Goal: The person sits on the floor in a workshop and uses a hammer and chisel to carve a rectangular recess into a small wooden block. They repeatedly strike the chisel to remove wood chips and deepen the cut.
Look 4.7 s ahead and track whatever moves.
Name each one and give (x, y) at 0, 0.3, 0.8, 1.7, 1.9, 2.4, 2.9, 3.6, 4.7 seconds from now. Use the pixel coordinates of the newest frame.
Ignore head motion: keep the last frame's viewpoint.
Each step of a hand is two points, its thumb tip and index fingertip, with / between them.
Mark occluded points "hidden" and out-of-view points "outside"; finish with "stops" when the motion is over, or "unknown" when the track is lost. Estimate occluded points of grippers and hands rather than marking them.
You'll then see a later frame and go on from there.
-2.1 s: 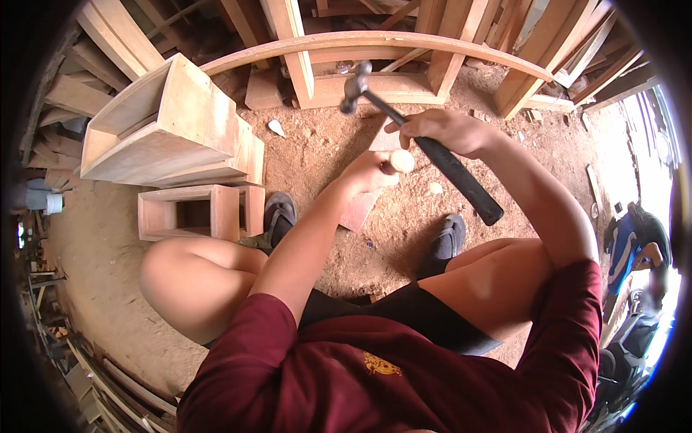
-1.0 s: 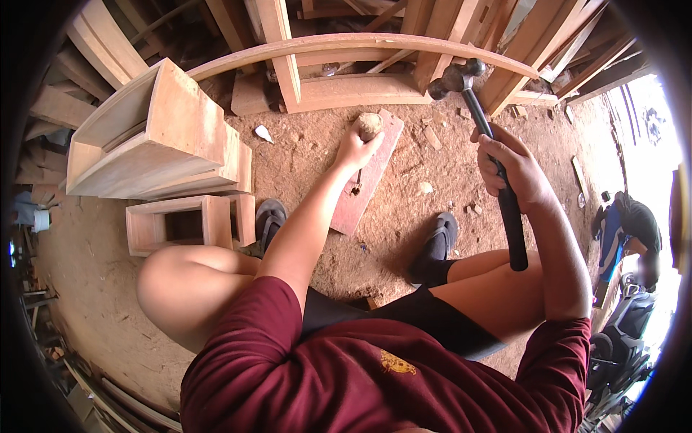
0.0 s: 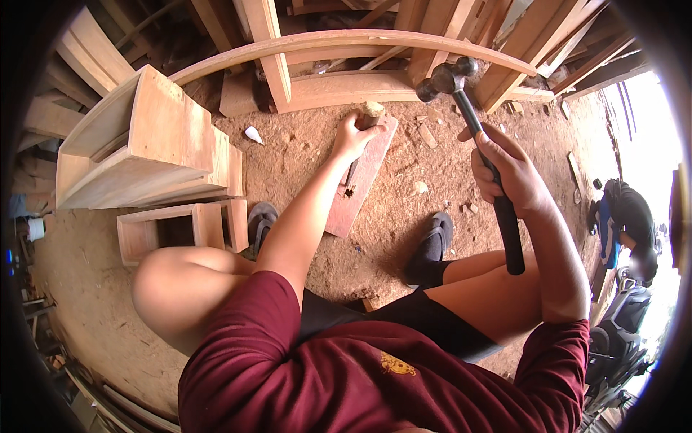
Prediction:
ball-peen hammer with black handle: (490, 165) (490, 163) (487, 167) (435, 141) (429, 157) (426, 174) (413, 179) (428, 191) (427, 162)
wooden-handled chisel: (362, 133) (357, 131) (362, 132) (367, 134) (367, 136) (367, 140) (352, 148) (368, 149) (367, 139)
left hand: (382, 125)/(372, 117) (375, 120)/(370, 111) (383, 120)/(379, 116) (386, 126)/(385, 128) (389, 127)/(388, 130) (386, 135)/(384, 137) (368, 143)/(365, 144) (390, 137)/(389, 133) (383, 130)/(380, 135)
right hand: (481, 134)/(463, 142) (480, 135)/(462, 139) (476, 142)/(462, 149) (414, 115)/(408, 93) (407, 120)/(397, 95) (397, 140)/(390, 120) (384, 152)/(375, 125) (407, 155)/(397, 126) (404, 124)/(396, 99)

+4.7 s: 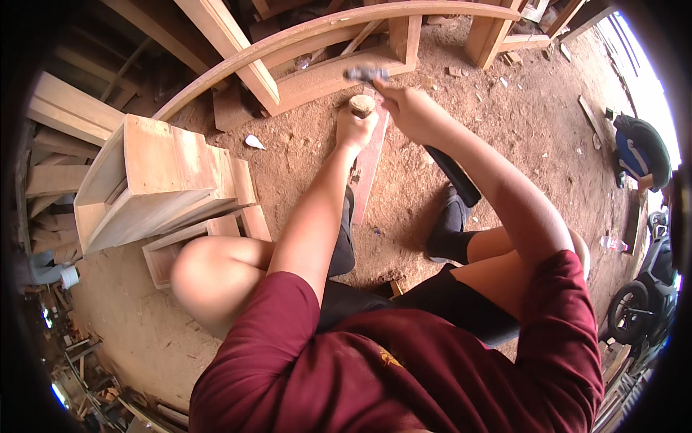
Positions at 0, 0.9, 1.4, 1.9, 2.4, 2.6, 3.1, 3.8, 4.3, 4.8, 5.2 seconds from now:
ball-peen hammer with black handle: (418, 133) (419, 142) (430, 121) (436, 118) (436, 118) (432, 112) (424, 139) (441, 124) (441, 119) (425, 109) (422, 131)
left hand: (373, 110)/(370, 115) (368, 114)/(367, 116) (364, 95)/(361, 106) (365, 116)/(361, 122) (374, 117)/(371, 124) (384, 115)/(384, 117) (380, 116)/(380, 113) (380, 111)/(379, 117) (375, 109)/(374, 119) (382, 113)/(381, 116) (384, 116)/(384, 114)
right hand: (385, 100)/(372, 77) (386, 111)/(379, 84) (401, 89)/(396, 76) (406, 86)/(403, 64) (405, 84)/(400, 53) (404, 92)/(395, 58) (391, 101)/(384, 69) (407, 88)/(402, 61) (405, 78)/(401, 51) (395, 82)/(393, 55) (399, 103)/(388, 71)

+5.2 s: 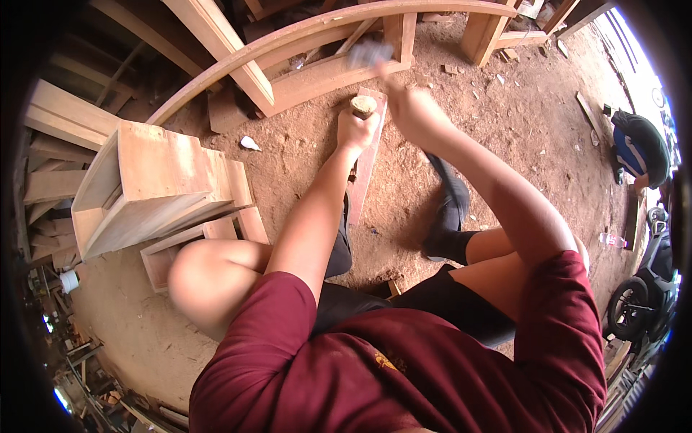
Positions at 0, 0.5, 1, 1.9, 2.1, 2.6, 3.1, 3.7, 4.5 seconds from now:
ball-peen hammer with black handle: (417, 130) (428, 128) (435, 115) (420, 167) (428, 136) (428, 133) (425, 135) (438, 107) (415, 167)
wooden-handled chisel: (360, 121) (371, 140) (348, 131) (352, 152) (340, 134) (343, 132) (345, 129) (349, 138) (350, 136)
left hand: (378, 115)/(378, 113) (384, 133)/(383, 129) (360, 119)/(359, 130) (366, 139)/(366, 140) (354, 130)/(354, 131) (356, 117)/(355, 121) (357, 114)/(355, 119) (366, 123)/(364, 130) (364, 119)/(364, 121)
right hand: (393, 103)/(381, 70) (396, 93)/(390, 76) (397, 73)/(393, 39) (389, 137)/(377, 104) (396, 104)/(392, 70) (398, 95)/(397, 69) (392, 98)/(392, 72) (401, 62)/(393, 18) (387, 138)/(370, 105)

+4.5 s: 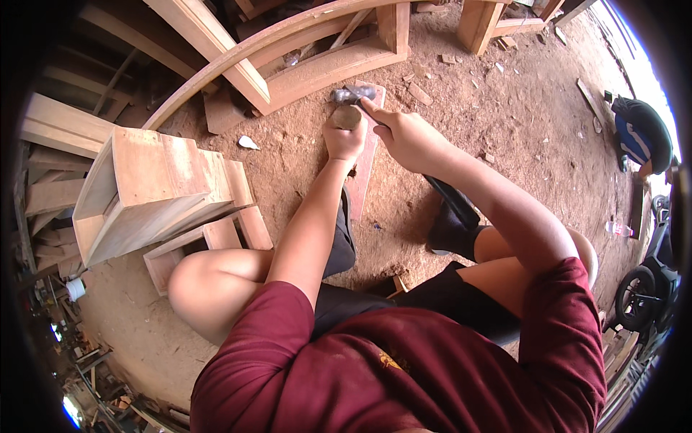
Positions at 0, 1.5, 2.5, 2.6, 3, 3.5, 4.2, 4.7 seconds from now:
ball-peen hammer with black handle: (414, 158) (417, 152) (410, 152) (413, 151) (414, 145) (409, 144) (423, 163) (436, 126)
wooden-handled chisel: (347, 130) (344, 135) (348, 134) (347, 133) (348, 131) (352, 130) (350, 133) (349, 111)
left hand: (360, 112)/(361, 115) (362, 119)/(358, 116) (364, 115)/(361, 115) (365, 115)/(361, 116) (365, 114)/(362, 115) (369, 115)/(364, 114) (366, 116)/(363, 117) (361, 88)/(358, 98)
right hand: (384, 129)/(364, 97) (395, 132)/(373, 86) (386, 133)/(366, 93) (386, 133)/(368, 98) (386, 125)/(370, 86) (387, 125)/(368, 75) (396, 134)/(376, 95) (408, 91)/(401, 68)

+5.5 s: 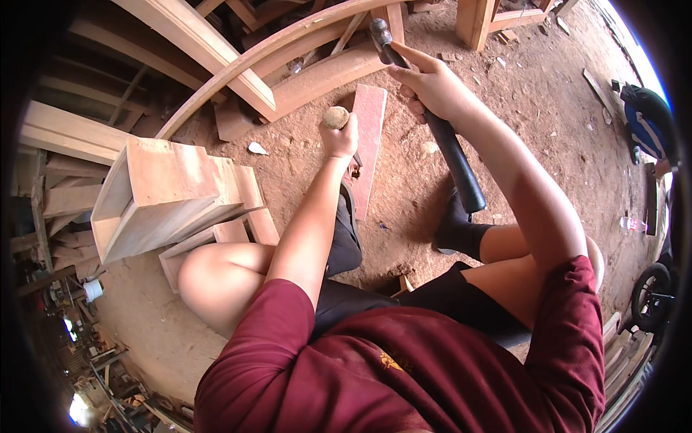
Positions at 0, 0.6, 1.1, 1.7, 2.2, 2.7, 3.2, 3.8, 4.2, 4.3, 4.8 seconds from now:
ball-peen hammer with black handle: (432, 114) (427, 115) (411, 154) (409, 154) (411, 114) (398, 114) (392, 125) (406, 154) (391, 148) (401, 165) (396, 136)
left hand: (351, 112)/(351, 122) (356, 112)/(356, 121) (367, 111)/(364, 110) (365, 114)/(363, 116) (343, 111)/(346, 120) (352, 110)/(352, 114) (353, 109)/(352, 111) (360, 112)/(358, 112) (358, 117)/(357, 115) (360, 118)/(356, 115) (348, 110)/(349, 116)
right hand: (391, 74)/(392, 50) (386, 78)/(387, 54) (376, 126)/(356, 91) (376, 125)/(361, 85) (376, 84)/(371, 54) (356, 85)/(334, 43) (350, 92)/(328, 50) (376, 127)/(356, 89) (371, 136)/(349, 91) (377, 145)/(354, 105) (364, 107)/(355, 72)

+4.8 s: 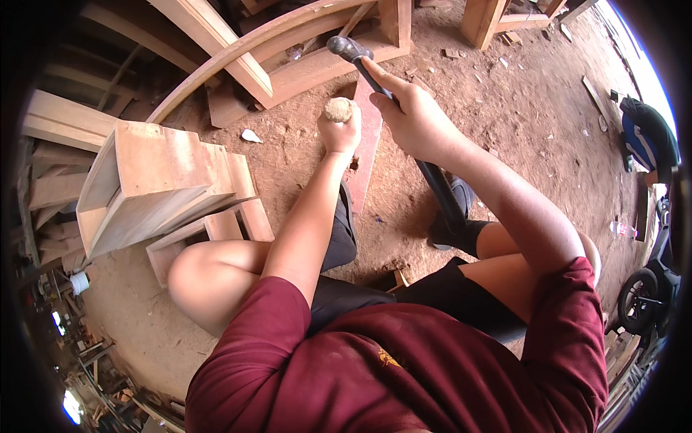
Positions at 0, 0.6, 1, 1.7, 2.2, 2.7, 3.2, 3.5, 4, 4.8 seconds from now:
ball-peen hammer with black handle: (409, 134) (412, 134) (412, 131) (415, 148) (423, 130) (417, 131) (411, 149) (415, 132) stops
wooden-handled chisel: (341, 123) (342, 127) (344, 126) (348, 129) (345, 127) (347, 127) (349, 139) (341, 128) stops
left hand: (351, 104)/(352, 110) (354, 107)/(355, 110) (357, 106)/(357, 111) (362, 110)/(361, 114) (358, 108)/(359, 116) (362, 108)/(363, 114) (363, 119)/(361, 122) (353, 107)/(355, 115) stops
right hand: (378, 102)/(369, 65) (374, 99)/(364, 60) (374, 99)/(363, 59) (389, 123)/(371, 81) (390, 93)/(377, 59) (381, 96)/(369, 57) (384, 126)/(362, 78) (380, 104)/(364, 61) (376, 105)/(358, 66) (376, 99)/(358, 57)

